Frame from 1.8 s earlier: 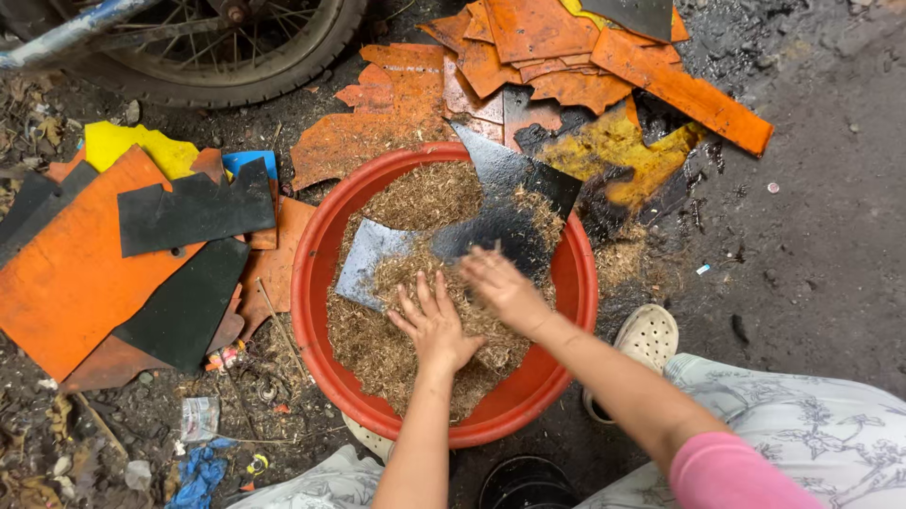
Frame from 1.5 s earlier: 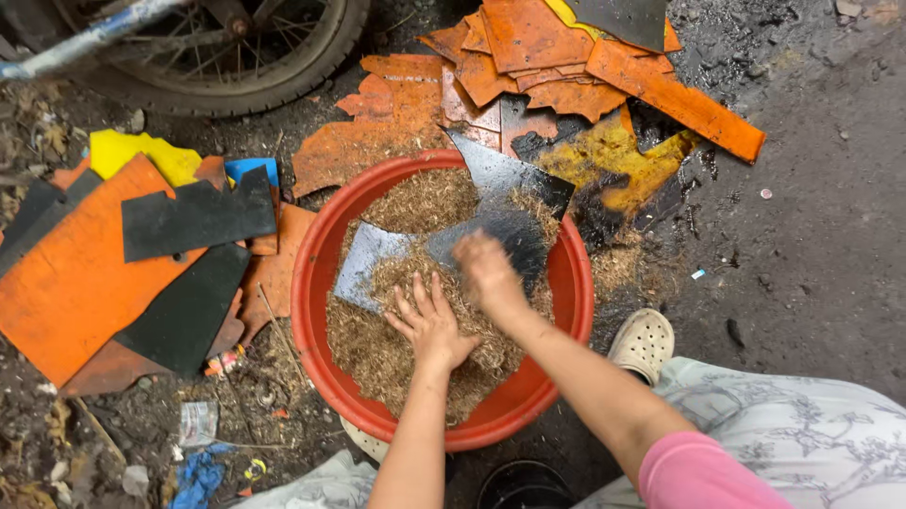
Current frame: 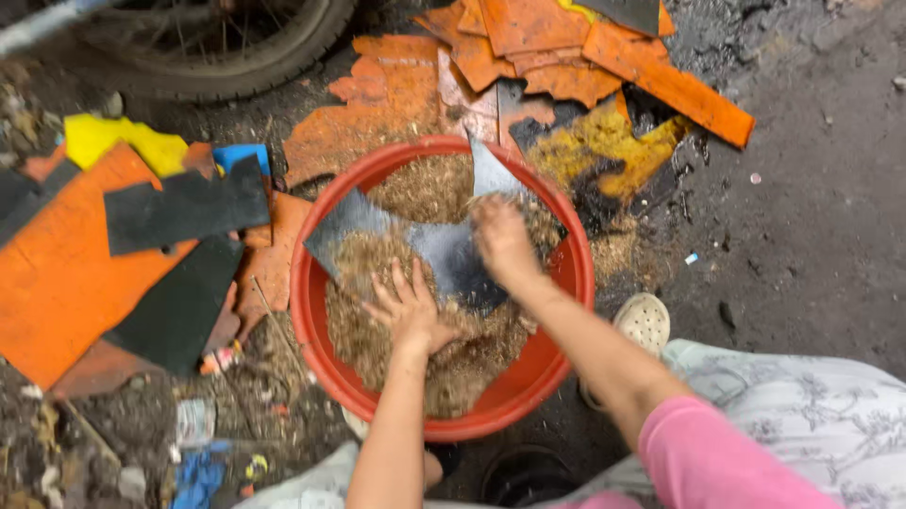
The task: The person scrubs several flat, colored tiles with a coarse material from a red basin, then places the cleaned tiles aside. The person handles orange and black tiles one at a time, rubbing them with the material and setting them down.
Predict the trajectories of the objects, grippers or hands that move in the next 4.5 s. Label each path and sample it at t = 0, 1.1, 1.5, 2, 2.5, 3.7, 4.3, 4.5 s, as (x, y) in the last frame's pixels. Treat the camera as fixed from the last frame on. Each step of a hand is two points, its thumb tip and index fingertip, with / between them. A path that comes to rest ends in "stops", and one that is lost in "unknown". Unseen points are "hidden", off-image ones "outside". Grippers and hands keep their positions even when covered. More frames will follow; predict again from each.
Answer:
black tile with curved cutout: (429, 247) (430, 261) (447, 267) (437, 257) (437, 267) (433, 266) (446, 274) (448, 270)
left hand: (468, 348)/(413, 273) (461, 345)/(407, 273) (465, 353)/(415, 278) (461, 350)/(412, 277) (462, 354)/(414, 280) (464, 360)/(413, 284) (486, 339)/(431, 266) (490, 337)/(441, 263)
right hand: (479, 257)/(475, 238) (478, 278)/(464, 265) (481, 294)/(467, 279) (489, 286)/(478, 269) (505, 278)/(492, 259) (492, 296)/(477, 270) (508, 297)/(520, 268) (513, 300)/(515, 264)

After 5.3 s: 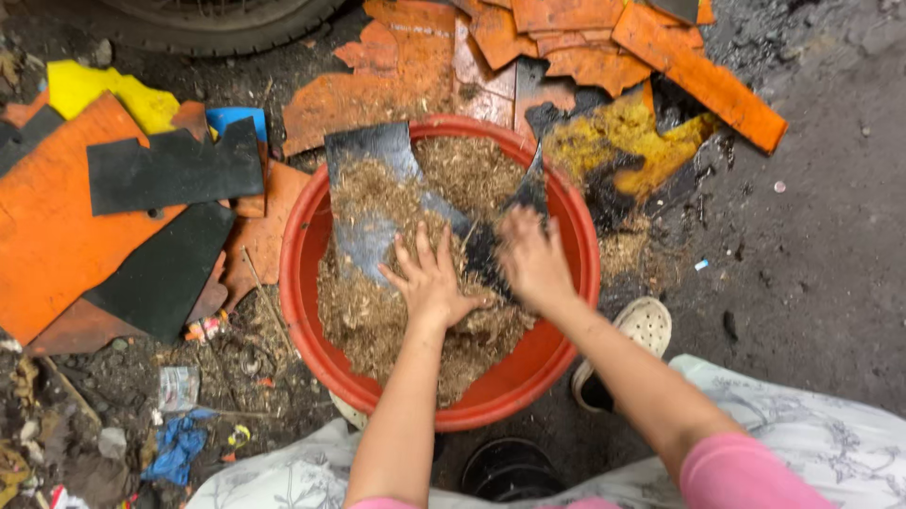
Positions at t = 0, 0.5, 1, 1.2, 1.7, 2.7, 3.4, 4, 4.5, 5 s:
black tile with curved cutout: (442, 229) (448, 215) (445, 226) (442, 227) (446, 222) (445, 224) (443, 221) (437, 211) (447, 236) (472, 257)
left hand: (487, 296)/(438, 216) (488, 294)/(438, 217) (489, 302)/(439, 221) (487, 303)/(439, 223) (488, 304)/(440, 227) (488, 296)/(442, 219) (490, 297)/(440, 222) (486, 294)/(438, 219) (474, 291)/(441, 220) (461, 251)/(453, 215)
right hand: (495, 232)/(501, 194) (513, 235)/(523, 200) (501, 250)/(514, 214) (514, 280)/(523, 241) (513, 179)/(527, 144) (491, 261)/(501, 220) (510, 222)/(526, 183) (500, 244)/(516, 203) (547, 244)/(564, 212) (565, 274)/(575, 243)

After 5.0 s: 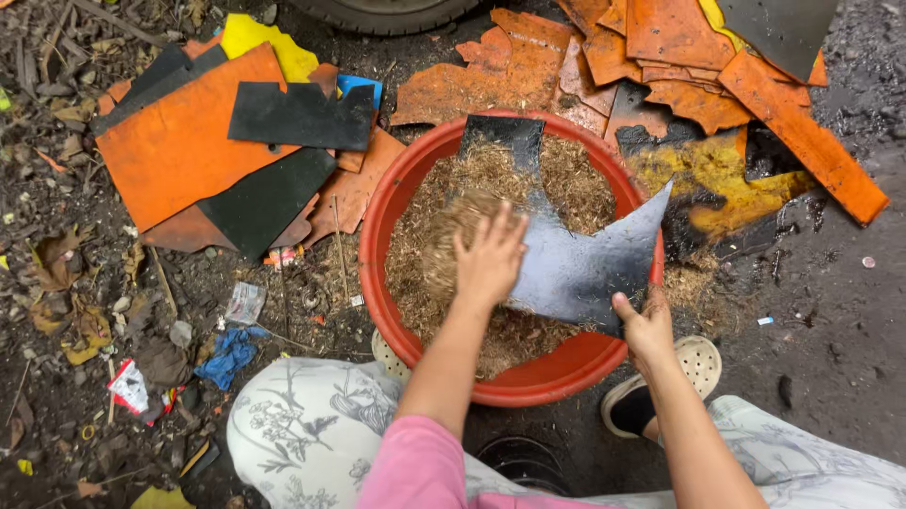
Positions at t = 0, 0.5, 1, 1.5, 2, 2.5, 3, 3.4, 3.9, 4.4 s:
black tile with curved cutout: (535, 252) (553, 262) (545, 282) (546, 282) (544, 280) (543, 279) (535, 266) (556, 252) (549, 242) (545, 239)
left hand: (531, 237)/(530, 207) (590, 259)/(587, 226) (559, 237)/(555, 206) (561, 210)/(556, 184) (565, 205)/(563, 177) (550, 162)/(546, 137) (555, 237)/(541, 208) (494, 202)/(475, 180) (509, 232)/(497, 207) (567, 269)/(561, 236)
right hand: (615, 283)/(630, 261) (616, 308)/(638, 280) (622, 326)/(637, 301) (618, 327)/(630, 303) (614, 335)/(625, 312) (615, 338)/(623, 314) (602, 325)/(616, 301) (616, 305)/(637, 283) (603, 298)/(625, 275) (600, 296)/(629, 269)

